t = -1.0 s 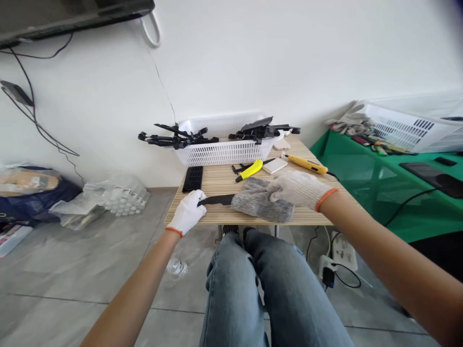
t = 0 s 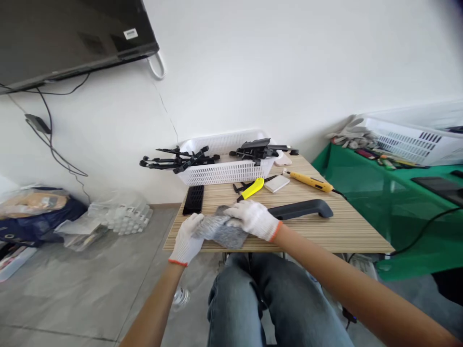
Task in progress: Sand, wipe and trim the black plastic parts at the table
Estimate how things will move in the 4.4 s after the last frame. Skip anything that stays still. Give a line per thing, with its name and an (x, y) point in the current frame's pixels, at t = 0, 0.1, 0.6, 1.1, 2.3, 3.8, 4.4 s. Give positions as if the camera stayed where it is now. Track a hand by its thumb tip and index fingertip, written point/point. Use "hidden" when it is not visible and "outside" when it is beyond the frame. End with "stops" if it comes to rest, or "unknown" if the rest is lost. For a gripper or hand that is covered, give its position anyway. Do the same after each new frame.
long black plastic trim piece: (271, 212) (263, 218) (258, 215) (269, 208) (246, 223) (255, 220) (269, 213)
grey wiping cloth: (221, 229) (256, 223) (264, 222) (230, 227) (265, 228) (274, 222) (321, 210)
left hand: (203, 228)/(204, 228) (201, 229)/(203, 228) (204, 227)/(208, 226) (207, 229)/(213, 224) (204, 238)/(205, 233) (222, 228)/(214, 225) (223, 225)/(212, 224)
right hand: (229, 222)/(228, 214) (261, 213)/(256, 206) (266, 218)/(265, 208) (223, 224)/(239, 216) (265, 227)/(258, 206) (272, 215)/(268, 208) (319, 201)/(316, 204)

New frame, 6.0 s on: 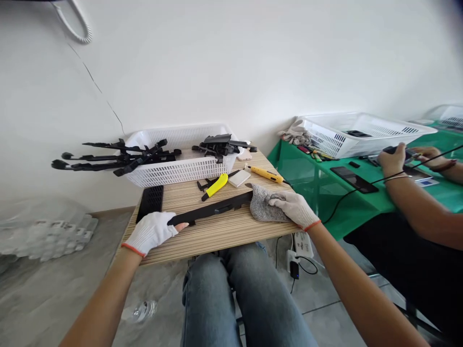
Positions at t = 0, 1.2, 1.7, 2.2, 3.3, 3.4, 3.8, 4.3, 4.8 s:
long black plastic trim piece: (223, 205) (227, 212) hidden hidden (219, 213) (219, 212) (237, 207) (227, 208) (230, 209)
grey wiping cloth: (266, 204) (268, 209) (267, 207) (257, 210) (242, 221) (239, 219) (200, 229) (260, 209) (266, 210)
right hand: (269, 200)/(268, 201) (262, 209)/(264, 185) (265, 192)/(258, 195) (258, 201)/(252, 190) (234, 215)/(221, 208) (230, 215)/(219, 209) (199, 219)/(188, 217) (249, 201)/(249, 199) (254, 197)/(258, 201)

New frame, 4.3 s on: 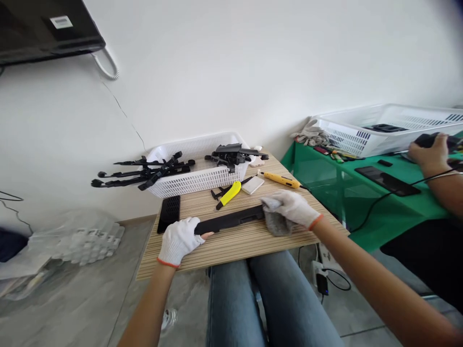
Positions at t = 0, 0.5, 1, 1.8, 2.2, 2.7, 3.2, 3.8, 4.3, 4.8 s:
long black plastic trim piece: (242, 216) (245, 217) (252, 215) (244, 217) (248, 216) (246, 215) (247, 217) (245, 224) (245, 223) (252, 216)
grey wiping cloth: (276, 217) (284, 218) (211, 239) (270, 214) (204, 239) (284, 208) (270, 224) (258, 220) (264, 220) (301, 211)
left hand: (210, 230)/(195, 228) (211, 230)/(195, 228) (198, 233)/(196, 228) (210, 229)/(197, 229) (197, 233)/(195, 231) (212, 230)/(200, 229) (214, 230)/(202, 229) (214, 235)/(201, 235) (211, 233)/(200, 233) (210, 229)/(201, 230)
right hand: (264, 209)/(264, 206) (270, 204)/(275, 208) (201, 231)/(207, 224) (263, 203)/(270, 207) (196, 233)/(207, 226) (281, 196)/(285, 197) (257, 214)/(253, 207) (251, 208)/(257, 213) (257, 212)/(256, 208) (292, 199)/(293, 200)

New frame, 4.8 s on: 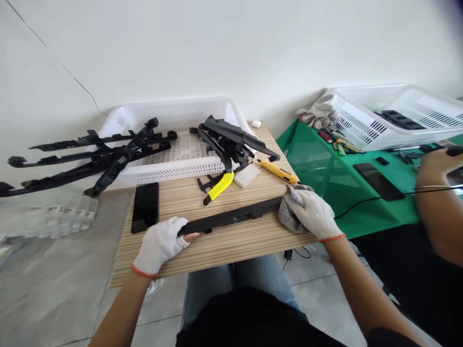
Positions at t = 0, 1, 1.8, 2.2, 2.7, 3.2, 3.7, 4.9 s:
long black plastic trim piece: (242, 213) (240, 211) (236, 216) (235, 219) (226, 223) (241, 224) (243, 225) (233, 221)
grey wiping cloth: (293, 211) (299, 216) (281, 218) (273, 219) (242, 226) (225, 237) (193, 241) (266, 212)
left hand: (195, 230)/(184, 226) (191, 229)/(180, 228) (192, 232)/(179, 230) (193, 233)/(177, 233) (194, 235)/(179, 234) (195, 239)/(180, 236) (188, 242)/(181, 230) (191, 237)/(176, 238)
right hand: (287, 198)/(286, 196) (289, 210)/(284, 195) unknown

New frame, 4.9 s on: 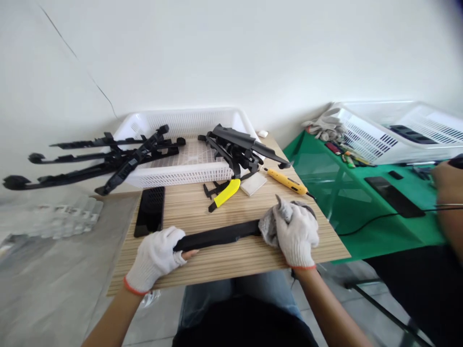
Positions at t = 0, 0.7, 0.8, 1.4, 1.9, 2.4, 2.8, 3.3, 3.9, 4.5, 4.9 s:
long black plastic trim piece: (240, 230) (251, 227) (237, 231) (243, 227) (244, 227) (243, 229) (243, 232) (243, 229) (248, 225) (245, 229) (254, 225)
grey wiping cloth: (275, 223) (215, 256) (259, 235) (293, 227) (298, 220) (291, 221) (294, 224) (278, 226) (202, 264) (285, 234) (213, 255)
right hand: (278, 208)/(282, 209) (209, 257)/(195, 234) (253, 232)/(243, 215) (290, 220)/(287, 210) (306, 206)/(299, 208) (308, 210)/(299, 212) (311, 209)/(313, 230) (285, 210)/(281, 210) (190, 245)/(197, 237) (274, 218)/(269, 214) (196, 242)/(198, 231)

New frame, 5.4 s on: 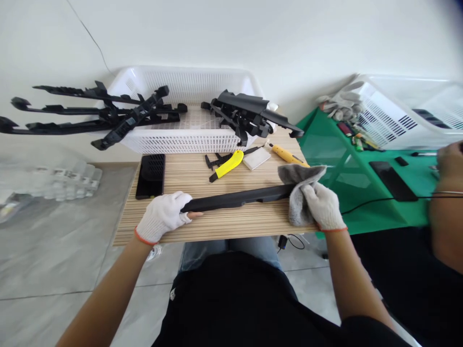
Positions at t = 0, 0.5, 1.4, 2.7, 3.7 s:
long black plastic trim piece: (245, 197) (254, 197) (243, 198) stops
grey wiping cloth: (300, 191) (203, 209) (287, 197) (298, 199) (299, 208)
right hand: (302, 183)/(301, 194) (199, 204)/(207, 194) (287, 191)/(295, 175) (299, 195)/(299, 200) (303, 209)/(300, 196)

